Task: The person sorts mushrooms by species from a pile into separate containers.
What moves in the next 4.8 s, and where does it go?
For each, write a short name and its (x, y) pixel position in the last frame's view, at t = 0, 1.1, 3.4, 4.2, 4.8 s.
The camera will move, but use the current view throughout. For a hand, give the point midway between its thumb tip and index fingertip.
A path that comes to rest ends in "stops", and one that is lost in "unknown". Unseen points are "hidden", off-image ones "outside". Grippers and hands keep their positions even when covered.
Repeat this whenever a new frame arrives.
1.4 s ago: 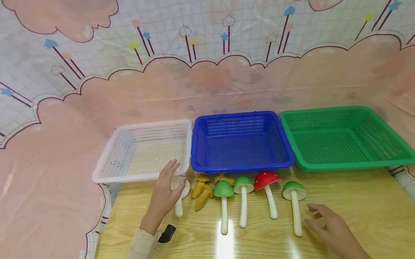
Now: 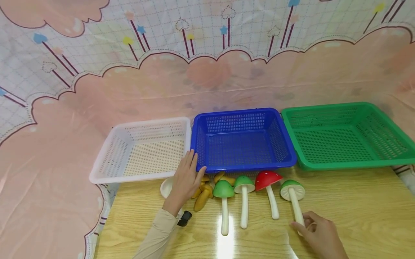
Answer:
green-capped toy mushroom: (294, 200) (313, 172) (313, 146) stops
right hand: (290, 220) (310, 195) (313, 150) (309, 164) (296, 180)

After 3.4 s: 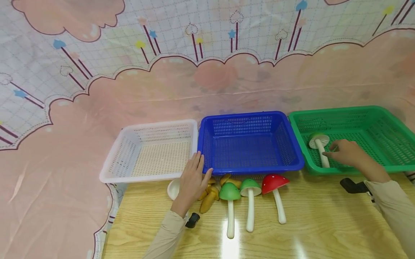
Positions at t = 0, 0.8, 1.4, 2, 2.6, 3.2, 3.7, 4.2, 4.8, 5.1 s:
red-capped toy mushroom: (277, 194) (277, 194) (277, 194) (277, 194) (277, 193) (280, 192) (293, 187) (317, 163) (338, 143) (340, 142)
right hand: (321, 153) (317, 166) (304, 183) (287, 195) (272, 200) (275, 199) (288, 197) (313, 175) (333, 152) (336, 148)

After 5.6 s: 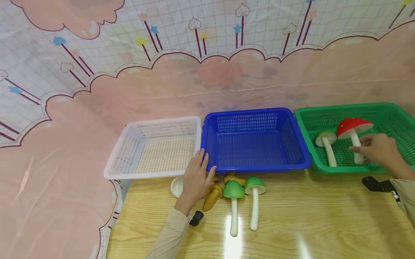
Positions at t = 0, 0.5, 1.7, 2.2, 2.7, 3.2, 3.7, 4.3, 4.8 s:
red-capped toy mushroom: (355, 137) (354, 139) (276, 147) (264, 145) stops
green-capped toy mushroom: (255, 198) (255, 198) (255, 198) (255, 198) (255, 198) (254, 197) (268, 196) (308, 178) (332, 156)
right hand: (350, 146) (350, 149) (272, 156) (273, 149) (257, 197) (247, 206) (262, 207) (302, 190) (328, 170)

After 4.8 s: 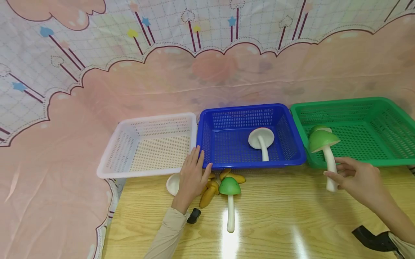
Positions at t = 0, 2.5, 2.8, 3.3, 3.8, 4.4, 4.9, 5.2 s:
green-capped toy mushroom: (327, 153) (346, 143) stops
right hand: (323, 167) (345, 145) (334, 138) (308, 161) (280, 179) (251, 201) (236, 206) (227, 207)

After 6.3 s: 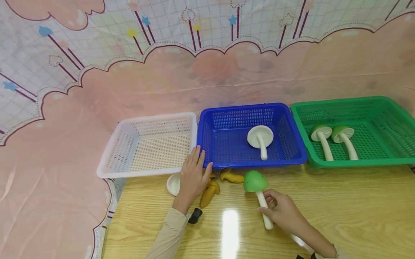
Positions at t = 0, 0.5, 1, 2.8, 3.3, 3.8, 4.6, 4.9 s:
green-capped toy mushroom: (261, 195) (289, 176) (317, 157) hidden hidden (370, 136) stops
right hand: (254, 202) (282, 184) (311, 167) unknown

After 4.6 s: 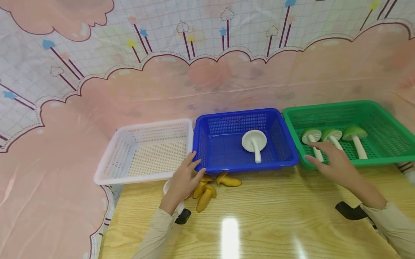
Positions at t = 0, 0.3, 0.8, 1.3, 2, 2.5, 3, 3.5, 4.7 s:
red-capped toy mushroom: (167, 189) (167, 189) (167, 189) (182, 192) (183, 186) (187, 170) (196, 149) (204, 136) (224, 132)
left hand: (199, 165) (194, 172) (179, 192) (177, 200) (179, 203) (183, 193) (190, 177) (199, 157) (220, 140)
right hand: (301, 151) (281, 156) stops

